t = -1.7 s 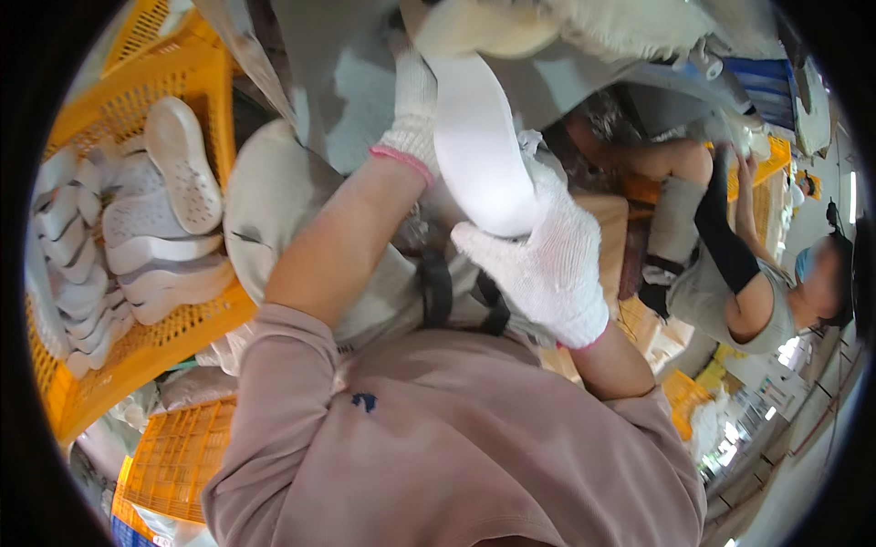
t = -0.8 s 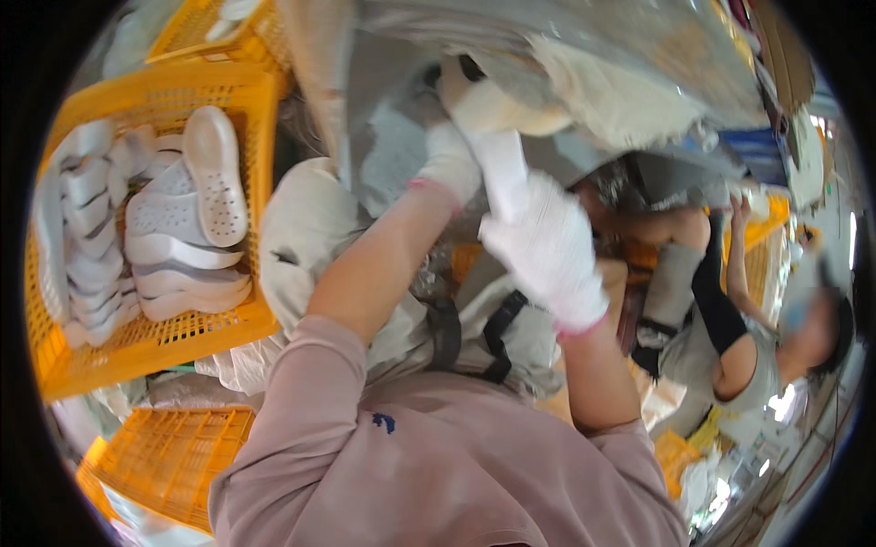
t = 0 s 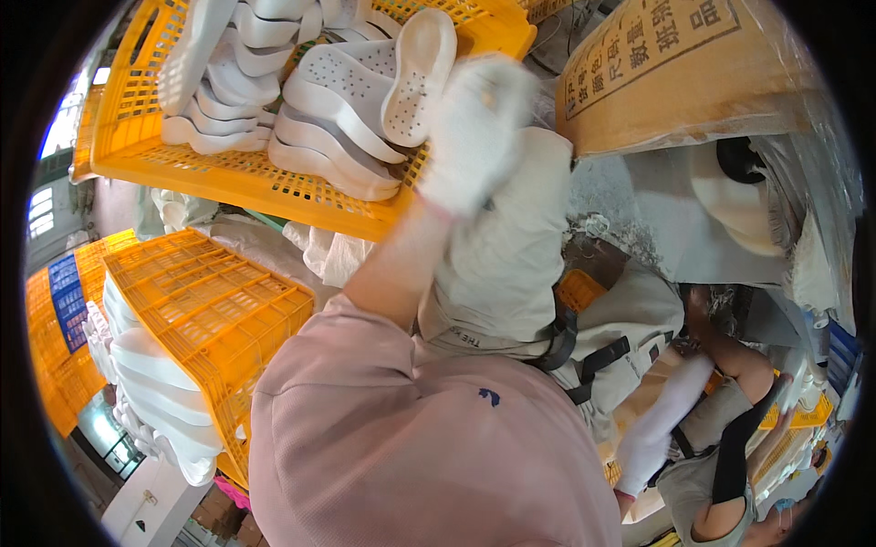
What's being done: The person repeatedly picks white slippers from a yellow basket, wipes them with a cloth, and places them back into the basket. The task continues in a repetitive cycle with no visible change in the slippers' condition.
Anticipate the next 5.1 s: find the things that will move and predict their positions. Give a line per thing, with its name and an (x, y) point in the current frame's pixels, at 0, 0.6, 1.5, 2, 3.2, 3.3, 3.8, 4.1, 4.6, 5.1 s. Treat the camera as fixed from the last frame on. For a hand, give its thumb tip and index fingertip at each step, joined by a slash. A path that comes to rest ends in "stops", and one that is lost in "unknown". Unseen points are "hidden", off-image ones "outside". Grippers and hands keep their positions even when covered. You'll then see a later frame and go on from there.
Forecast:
white perforated slipper sole: (418, 77) (643, 345) (630, 182) (653, 256) (663, 237) (629, 232) (655, 193) (621, 283) (628, 274) (635, 200)
left hand: (524, 102)/(521, 94) (601, 322)/(625, 290) (642, 192)/(623, 150) (712, 263)/(710, 246) (698, 197)/(716, 224) (665, 161)/(698, 208) (676, 185)/(684, 187) (688, 193)/(690, 194) (665, 172)/(694, 201) (671, 166)/(679, 178)
right hand: (633, 436)/(641, 433) (681, 378)/(698, 349) (742, 246)/(737, 241) (727, 278)/(738, 254) (681, 324)/(699, 292) (647, 298)/(683, 266) (668, 218)/(684, 222) (682, 235)/(690, 225) (620, 337)/(673, 292) (653, 241)/(683, 237)

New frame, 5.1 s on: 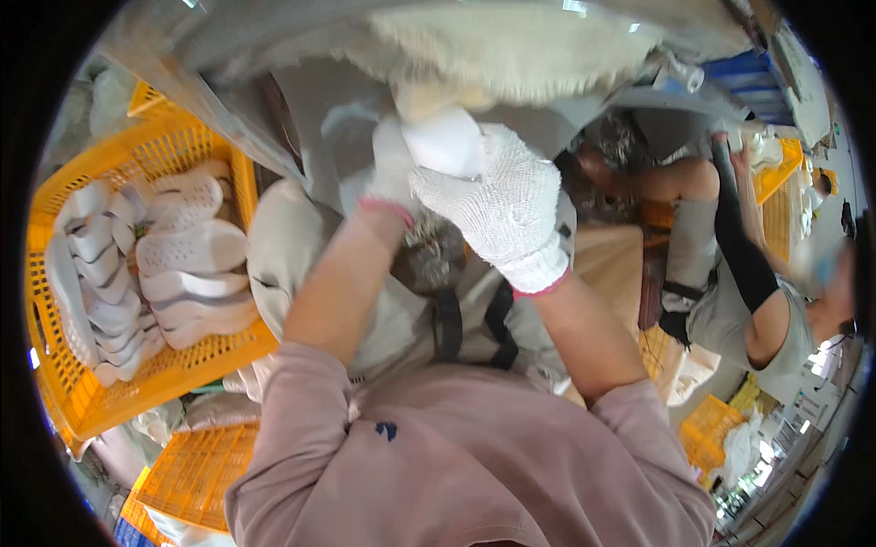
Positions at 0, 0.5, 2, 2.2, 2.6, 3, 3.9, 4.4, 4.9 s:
white perforated slipper sole: (445, 144) (464, 139) (464, 193) (565, 189) hidden hidden hidden hidden hidden
white perforated slipper sole: (194, 286) (194, 286) (194, 286) (194, 286) (194, 300) (307, 305) (601, 162) (486, 130) (560, 172)
left hand: (412, 100)/(440, 99) (405, 84)/(447, 80) (404, 123)/(431, 112) (460, 183)/(464, 171) (227, 285)/(219, 272) (448, 346)/(452, 318) (524, 87)/(540, 89) (409, 150)/(363, 122) (535, 141)/(523, 128)
right hand: (419, 185)/(450, 151) (465, 214)/(454, 174) (481, 249)/(485, 202) (584, 283)/(601, 255) (601, 282)/(605, 260) (489, 267)/(463, 254) (586, 224)/(605, 190) (541, 84)/(538, 86) (564, 170)/(566, 123)

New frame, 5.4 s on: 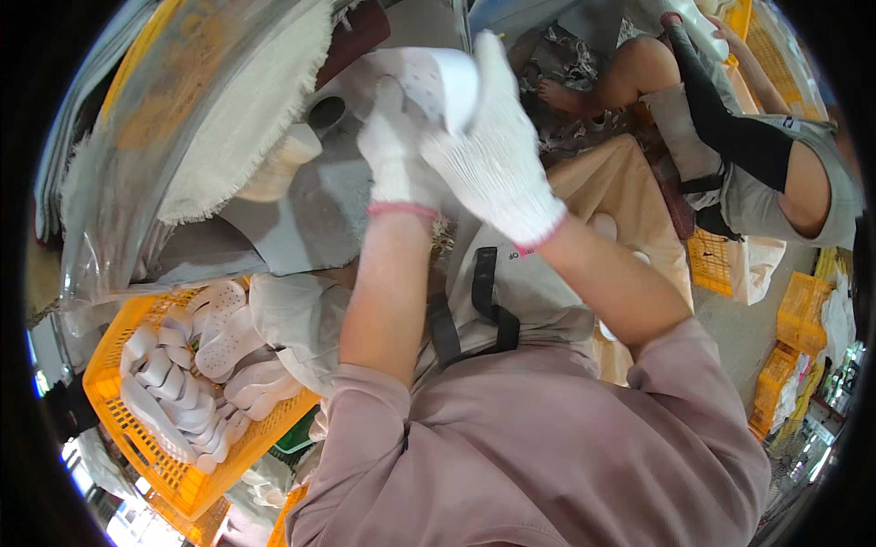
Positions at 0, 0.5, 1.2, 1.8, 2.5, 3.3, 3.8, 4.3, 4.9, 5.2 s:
white perforated slipper sole: (418, 85) (416, 178) (342, 198) (316, 187) (358, 229) (314, 204) (355, 205) (394, 214) (408, 211) (352, 203)
left hand: (387, 89)/(415, 79) (398, 134)/(398, 134) (310, 147)/(341, 130) (353, 154)/(354, 136) (337, 150)/(358, 127) (305, 165)/(329, 138) (335, 138)/(338, 121) (312, 158)/(338, 133) (333, 183)/(378, 151) (309, 175)/(344, 139)
right hand: (437, 134)/(488, 45) (362, 106)/(381, 86) (368, 220)/(341, 198) (316, 200)/(328, 182) (396, 312)/(396, 235) (303, 233)/(317, 186) (358, 248)/(349, 220) (502, 233)/(479, 197) (462, 293)/(480, 248) (392, 246)/(385, 225)

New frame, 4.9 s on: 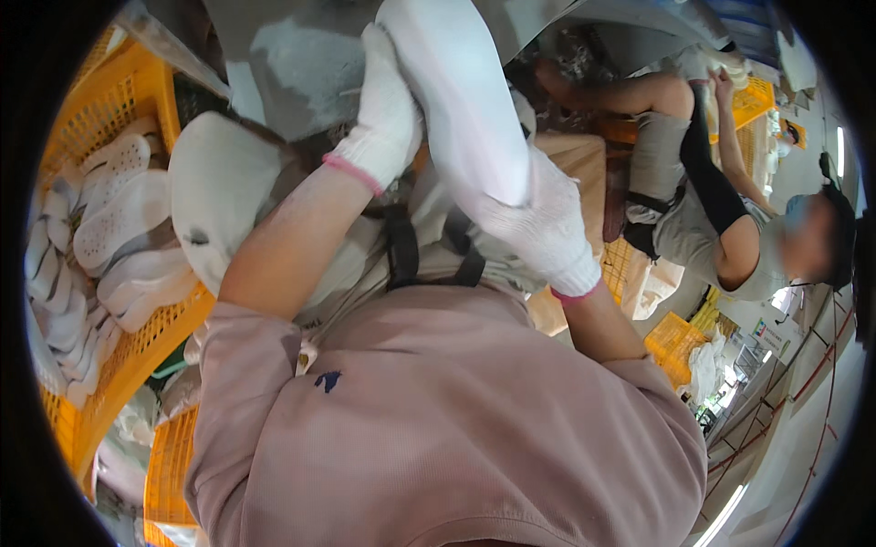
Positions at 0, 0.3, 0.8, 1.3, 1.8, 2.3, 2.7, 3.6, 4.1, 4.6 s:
white perforated slipper sole: (458, 98) (418, 59) (566, 152) hidden hidden hidden hidden hidden hidden hidden
white perforated slipper sole: (144, 271) (144, 271) (144, 271) (131, 239) (273, 286) (528, 110) outside outside (494, 44) (396, 23)
white perforated slipper sole: hidden hidden hidden hidden (115, 268) (133, 245) stops
left hand: (357, 36)/(411, 32) (333, 15)/(385, 3) (297, 114)/(291, 99) (126, 266)/(114, 262) (47, 302)/(46, 293) (489, 42)/(487, 32) (366, 7)/(333, 11) outside outside outside
right hand: (469, 209)/(493, 171) (424, 126)/(428, 100) (565, 206)/(575, 193) (487, 175)/(486, 128) (384, 247)/(357, 177) (538, 205)/(561, 170) outside (527, 36)/(586, 8) (510, 66)/(510, 22) (417, 82)/(403, 23)

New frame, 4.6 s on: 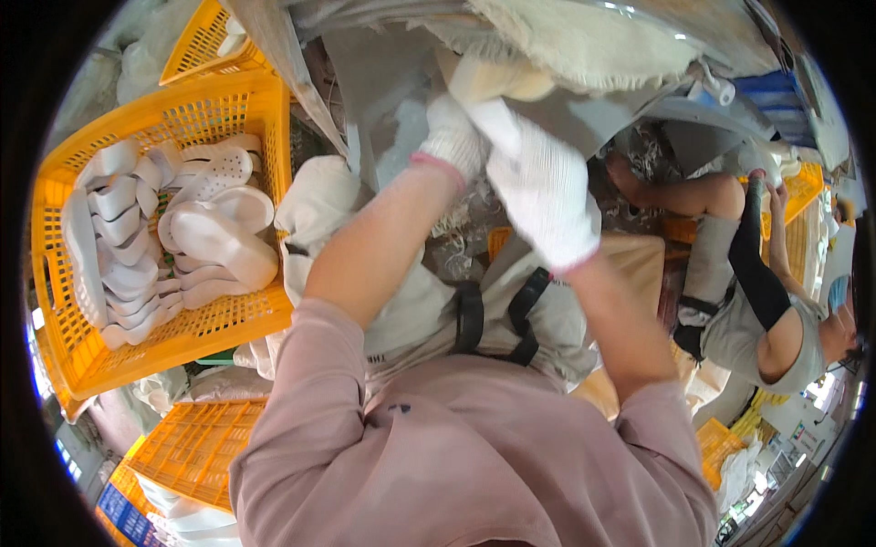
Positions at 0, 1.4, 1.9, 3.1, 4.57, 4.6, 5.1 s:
white perforated slipper sole: (493, 123) (494, 175) (488, 130) (489, 131) hidden hidden hidden
white perforated slipper sole: (223, 243) (223, 243) (223, 243) (223, 243) (426, 311) (433, 301) (474, 301)
left hand: (445, 80)/(483, 73) (459, 64)/(507, 76) (444, 72)/(483, 80) (439, 84)/(471, 77) (371, 275)/(396, 230) (404, 253)/(418, 212) (601, 306)/(608, 303)
right hand: (505, 180)/(499, 127) (465, 186)/(467, 131) (467, 183)/(486, 140) (494, 204)/(492, 167) (495, 266)/(492, 198) (510, 264)/(513, 201) (552, 253)/(568, 218)

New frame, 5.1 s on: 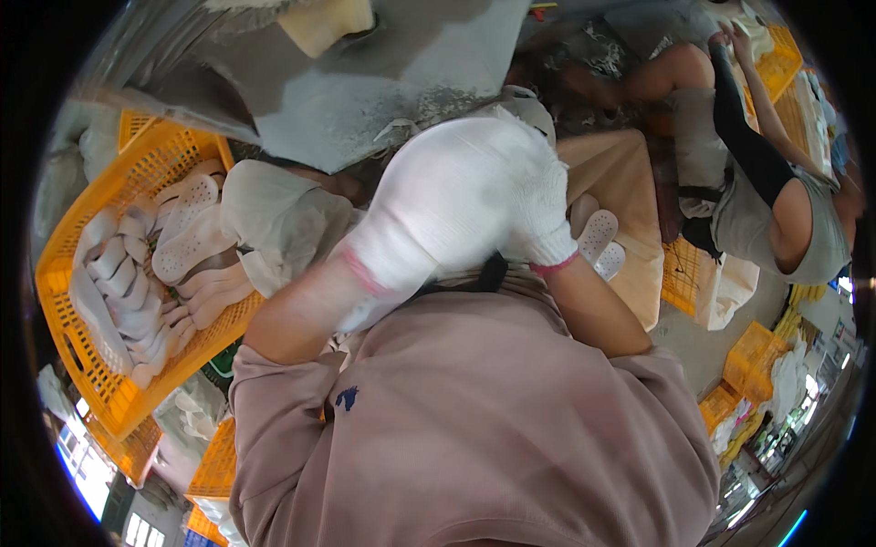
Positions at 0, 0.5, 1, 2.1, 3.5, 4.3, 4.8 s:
white perforated slipper sole: (418, 232) (529, 84) (427, 19) outside (365, 52) (384, 128) (361, 69)
left hand: (529, 194)/(541, 190) (444, 97)/(455, 90) (380, 32)/(371, 35) outside/(427, 9) (416, 52)/(381, 49) (356, 43)/(390, 37) (331, 40)/(364, 36)
right hand: (482, 161)/(491, 122) (588, 173)/(598, 142) (477, 3)/outside (466, 19)/outside (353, 76)/(370, 71) (359, 143)/(375, 90) (348, 118)/(361, 78)

